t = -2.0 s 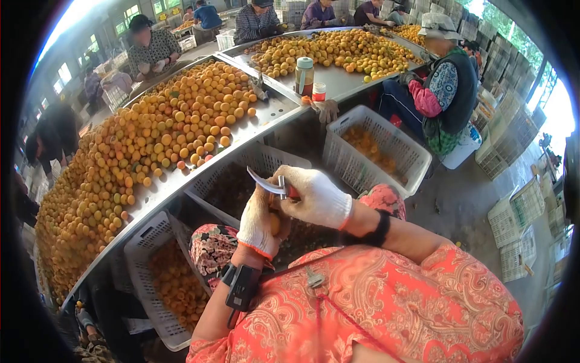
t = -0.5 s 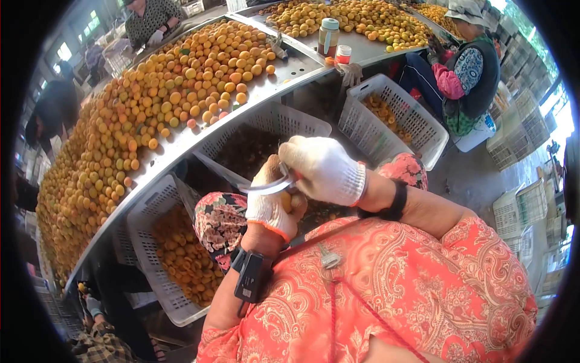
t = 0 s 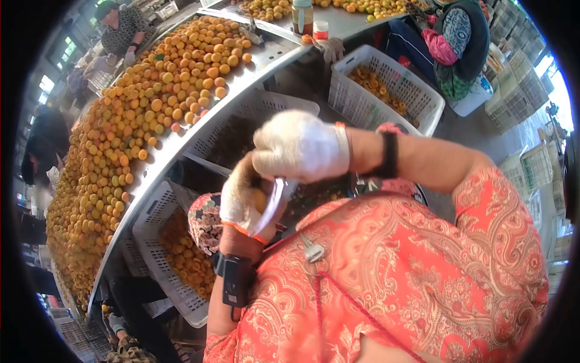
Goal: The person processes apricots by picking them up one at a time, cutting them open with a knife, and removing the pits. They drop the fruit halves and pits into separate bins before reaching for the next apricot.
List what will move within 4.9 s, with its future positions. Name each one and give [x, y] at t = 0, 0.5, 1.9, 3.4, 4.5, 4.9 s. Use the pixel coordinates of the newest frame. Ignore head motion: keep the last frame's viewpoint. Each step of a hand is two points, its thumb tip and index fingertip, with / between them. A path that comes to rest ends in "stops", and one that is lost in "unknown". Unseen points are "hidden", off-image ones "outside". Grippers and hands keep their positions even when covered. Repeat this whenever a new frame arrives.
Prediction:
curved knife with red handle: [279, 192] [282, 131] [300, 135] [304, 176] [319, 168] [318, 154]
orange apricot: [259, 199] [153, 231] hidden hidden hidden hidden
large orange apricot: hidden hidden hidden [242, 190] [302, 166] [315, 143]
left hand: [256, 163]/[264, 161] [137, 212]/[146, 212] [222, 81]/[220, 78] [266, 217]/[225, 154] [326, 184]/[298, 133] [304, 148]/[327, 112]
right hand: [273, 172]/[269, 165] [289, 148]/[293, 138] [309, 139]/[310, 136] [318, 205]/[321, 191] [327, 191]/[323, 171] [325, 177]/[316, 142]

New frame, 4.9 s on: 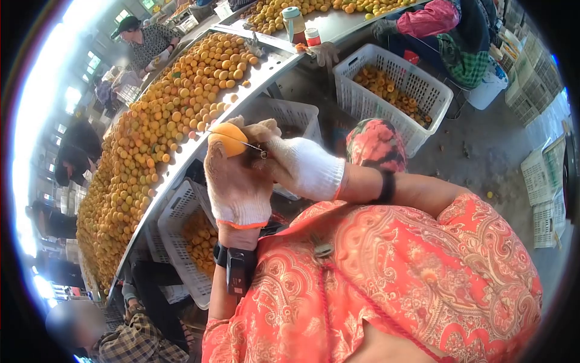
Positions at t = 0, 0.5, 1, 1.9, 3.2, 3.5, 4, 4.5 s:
curved knife with red handle: [255, 148] [255, 143] [263, 135] [267, 138] [272, 139] [272, 142] [276, 142] [279, 109]
large orange apricot: [227, 140] [232, 130] [241, 123] [249, 125] [257, 131] [257, 135] [262, 137] [275, 142]
left hand: [210, 144]/[244, 117] [207, 132]/[239, 116] [233, 123]/[237, 110] [231, 121]/[247, 117] [232, 125]/[257, 124] [232, 128]/[255, 128] [238, 129]/[263, 138] [261, 127]/[272, 127]
right hand: [259, 165]/[255, 139] [262, 160]/[256, 135] [265, 154]/[270, 137] [272, 154]/[277, 139] [283, 161]/[293, 144] [282, 162]/[291, 144] [286, 157]/[293, 145] [265, 119]/[280, 121]

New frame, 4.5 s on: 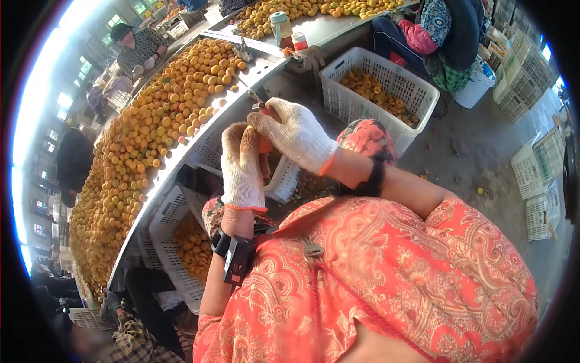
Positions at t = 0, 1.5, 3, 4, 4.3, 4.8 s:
curved knife with red handle: [264, 109] [262, 116] [304, 89] [307, 92] [307, 90] [290, 97]
large orange apricot: [260, 142] [251, 149] [254, 152] [261, 150] [257, 133] [247, 123]
left hand: [247, 127]/[257, 127] [236, 133]/[261, 126] [266, 157]/[266, 139] [272, 157]/[275, 145] [267, 136]/[269, 127] [256, 125]/[259, 122]
right hand: [250, 119]/[266, 121] [255, 128]/[260, 135] [271, 101]/[270, 106] [272, 104]/[277, 120] [280, 92]/[280, 106] [270, 95]/[271, 104]

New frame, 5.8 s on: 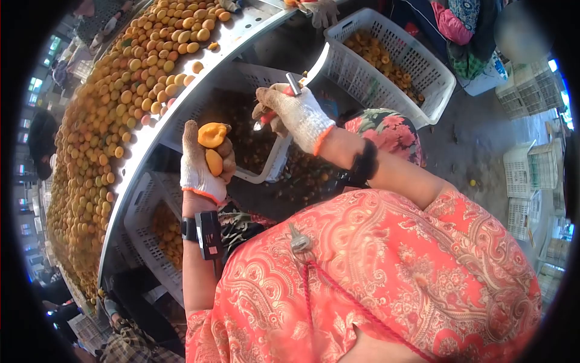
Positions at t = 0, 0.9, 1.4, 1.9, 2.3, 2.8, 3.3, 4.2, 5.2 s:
curved knife with red handle: [292, 89] [267, 153] [281, 155] [291, 151] [289, 152] [294, 160] [281, 157] [298, 150] [288, 153]
large orange apricot: [212, 136] [170, 226] [213, 224] [221, 221] [221, 226] [178, 246] [176, 244] [197, 231] [200, 231]
left hand: [191, 121]/[226, 129] [167, 238]/[163, 199] [204, 219]/[207, 189] [191, 199]/[223, 183] [202, 209]/[214, 198] [161, 234]/[165, 225] [158, 231]/[164, 224] [182, 216]/[189, 207] [187, 216]/[194, 209]
right hand: [260, 90]/[261, 107] [218, 172]/[234, 187] [230, 180]/[246, 191] [241, 174]/[256, 186] [242, 180]/[253, 186] [247, 184]/[262, 195] [237, 183]/[253, 192] [255, 174]/[268, 181] [247, 178]/[261, 183]

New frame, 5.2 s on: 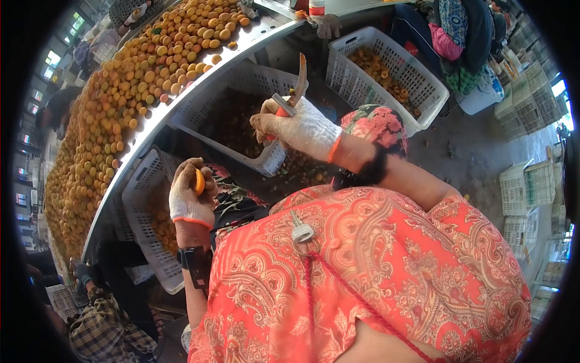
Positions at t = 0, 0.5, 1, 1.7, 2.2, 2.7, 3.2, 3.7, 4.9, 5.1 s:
curved knife with red handle: [285, 107] [292, 104] [295, 100] [322, 109] [317, 75] [285, 89] [281, 81] [265, 89] [255, 95] [250, 94]
large orange apricot: [198, 181] [196, 175] [190, 171] hidden hidden hidden hidden hidden hidden hidden
small yellow apricot: hidden hidden hidden hidden hidden hidden [202, 53] [224, 75] [217, 83] [212, 82]
left hand: [190, 163]/[198, 161] [173, 153]/[196, 152] [185, 164]/[187, 152] [157, 236]/[158, 234] [85, 62]/[101, 57] [195, 70]/[203, 61] [204, 61]/[204, 42] [232, 85]/[226, 64] [218, 90]/[214, 62] [211, 86]/[206, 63]
right hand: [251, 121]/[261, 131] [257, 115]/[265, 128] [261, 109]/[271, 123] [301, 123]/[306, 124] [309, 83]/[310, 95] [286, 96]/[288, 99] [283, 94]/[285, 95] [266, 108]/[277, 107] [257, 115]/[269, 108] [255, 117]/[268, 109]

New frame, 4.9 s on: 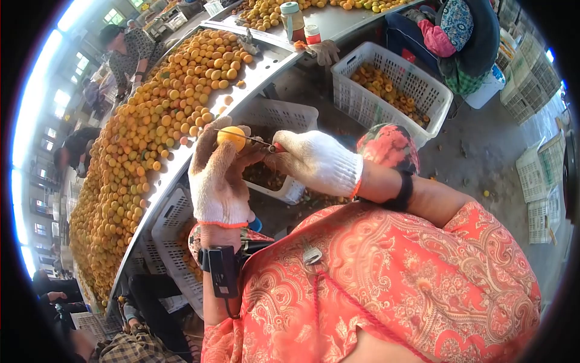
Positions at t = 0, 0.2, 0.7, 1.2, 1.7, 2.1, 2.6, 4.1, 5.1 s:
curved knife with red handle: [266, 144] [261, 145] [261, 147] [258, 148] [257, 142] [264, 139] [268, 137] [276, 121] hidden
small yellow apricot: [231, 139] [227, 138] [228, 141] [225, 138] [229, 130] [243, 123] [251, 122] [230, 136] [264, 136]
left hand: [233, 147]/[226, 119] [227, 143]/[219, 120] [233, 146]/[216, 119] [230, 141]/[206, 114] [225, 132]/[217, 114] [238, 127]/[247, 118] [237, 123]/[247, 113] [217, 133]/[232, 128] [265, 136]/[275, 134]
right hand: [270, 163]/[280, 153] [269, 164]/[279, 155] [266, 165]/[279, 156] [265, 165]/[278, 155] [261, 160]/[272, 152] [266, 157]/[276, 148] [272, 153]/[280, 141] [268, 138]/[277, 131] [256, 117]/[263, 122]

